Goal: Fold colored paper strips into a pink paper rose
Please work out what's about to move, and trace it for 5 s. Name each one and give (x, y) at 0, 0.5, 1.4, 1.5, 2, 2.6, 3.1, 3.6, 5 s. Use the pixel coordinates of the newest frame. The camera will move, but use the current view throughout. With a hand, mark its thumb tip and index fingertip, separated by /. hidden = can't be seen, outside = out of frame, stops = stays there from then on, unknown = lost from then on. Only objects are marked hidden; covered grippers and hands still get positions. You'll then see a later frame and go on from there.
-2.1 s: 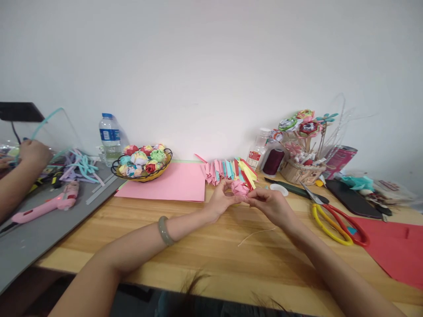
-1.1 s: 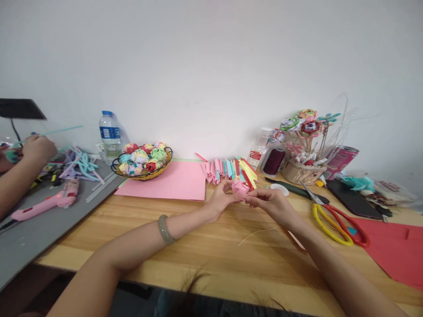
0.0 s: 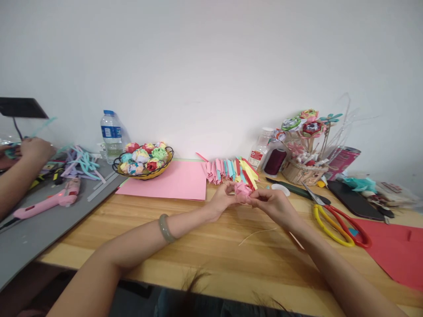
left hand: (248, 197)/(239, 187) (246, 196)/(238, 186) (245, 194)/(236, 186) (245, 195)/(237, 186) (238, 183)/(237, 184) (245, 194)/(241, 183) (249, 203)/(247, 184) (251, 211)/(249, 196) (243, 192)/(250, 190)
right hand: (245, 200)/(249, 206) (245, 198)/(249, 204) (246, 198)/(245, 202) (246, 199)/(245, 203) (251, 193)/(247, 198) (258, 187)/(252, 185) (251, 193)/(246, 190) (254, 197)/(253, 200) (256, 186)/(259, 197)

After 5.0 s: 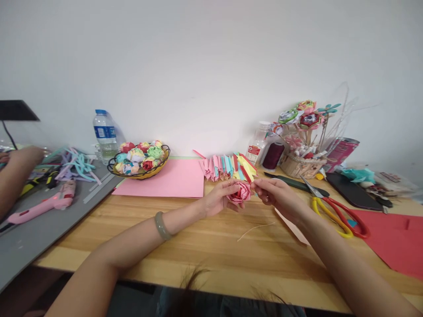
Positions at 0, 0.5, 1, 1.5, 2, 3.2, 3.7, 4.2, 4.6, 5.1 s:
pink paper rose: (239, 192) (237, 187) (238, 190) (241, 188) (236, 183) stops
left hand: (241, 187)/(247, 185) (248, 197)/(245, 179) (237, 180)/(246, 181) (242, 188)/(244, 176) (243, 191)/(237, 176) (246, 193)/(239, 180) (243, 191)/(238, 179) (244, 191)/(237, 179) (243, 190)/(234, 177) (245, 193)/(237, 180)
right hand: (254, 181)/(257, 192) (250, 187)/(249, 185) (248, 190)/(244, 188) (250, 188)/(248, 190) (248, 190)/(243, 187) (243, 190)/(244, 194) (247, 191)/(246, 196) (249, 191)/(244, 192) (248, 187)/(244, 192) (244, 190)/(244, 192)

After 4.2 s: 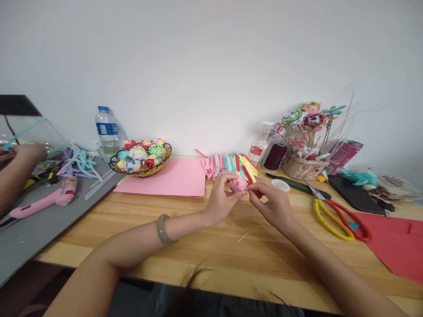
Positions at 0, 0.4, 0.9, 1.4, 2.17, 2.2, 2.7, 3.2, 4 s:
left hand: (246, 192)/(239, 179) (245, 191)/(236, 177) (247, 194)/(239, 180) (247, 194)/(239, 180) (247, 194)/(249, 182) (247, 194)/(249, 182) (245, 192)/(247, 181) stops
right hand: (251, 191)/(246, 193) (250, 188)/(246, 193) (246, 191)/(246, 192) (245, 190)/(247, 197) stops

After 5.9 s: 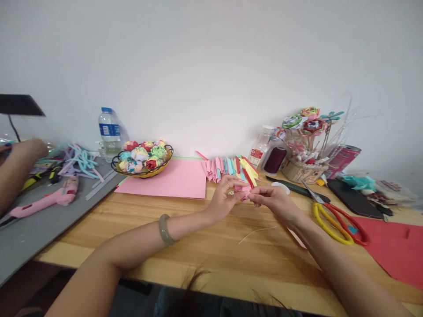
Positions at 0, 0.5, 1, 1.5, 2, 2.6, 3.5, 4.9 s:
pink paper rose: (243, 191) (243, 191) (242, 190) (242, 191) (244, 194) (240, 202) (241, 202) (240, 195)
left hand: (245, 193)/(248, 186) (246, 194)/(248, 186) (246, 193)/(248, 185) (244, 192)/(248, 185) (246, 194)/(248, 184) (239, 183)/(248, 199) (231, 182)/(253, 206) (232, 180)/(250, 198)
right hand: (248, 196)/(249, 201) (244, 199)/(250, 202) (245, 196)/(248, 200) (244, 196)/(248, 199) (255, 185)/(255, 196) (248, 196)/(246, 196) (246, 194)/(249, 201) (255, 183)/(252, 186)

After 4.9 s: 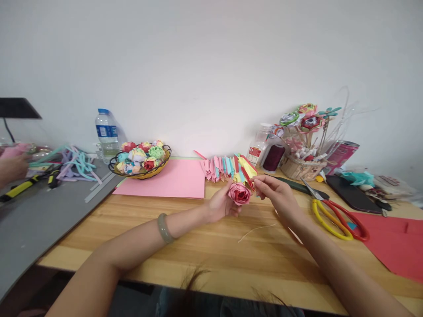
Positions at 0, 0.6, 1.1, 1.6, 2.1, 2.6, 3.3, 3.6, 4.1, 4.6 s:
left hand: (231, 179)/(249, 196) (232, 178)/(243, 180) (243, 188)/(245, 177) (242, 190)/(248, 177) (245, 194)/(250, 178) (244, 193)/(250, 179) (243, 193)/(250, 180) (245, 196)/(252, 181) stops
right hand: (254, 181)/(251, 184) (248, 189)/(247, 197) (249, 187)/(249, 191) (250, 185)/(248, 191) (247, 188)/(247, 192) (249, 189)/(247, 192) (248, 187)/(251, 198) (247, 191)/(250, 198) (249, 189)/(249, 194) (247, 190)/(247, 194)

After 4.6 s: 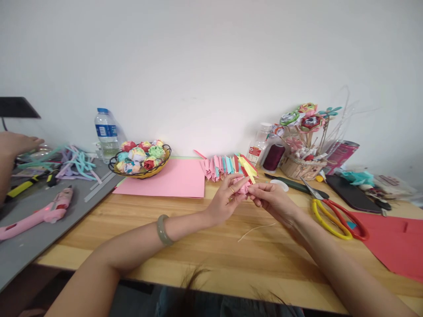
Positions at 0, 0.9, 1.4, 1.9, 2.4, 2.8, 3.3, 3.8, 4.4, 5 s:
left hand: (245, 196)/(251, 179) (242, 195)/(251, 177) (242, 194)/(251, 177) (244, 195)/(251, 176) (244, 188)/(243, 178) (244, 190)/(242, 174) (245, 189)/(244, 175) (247, 191)/(245, 175) (247, 191)/(245, 176) (245, 193)/(247, 178)

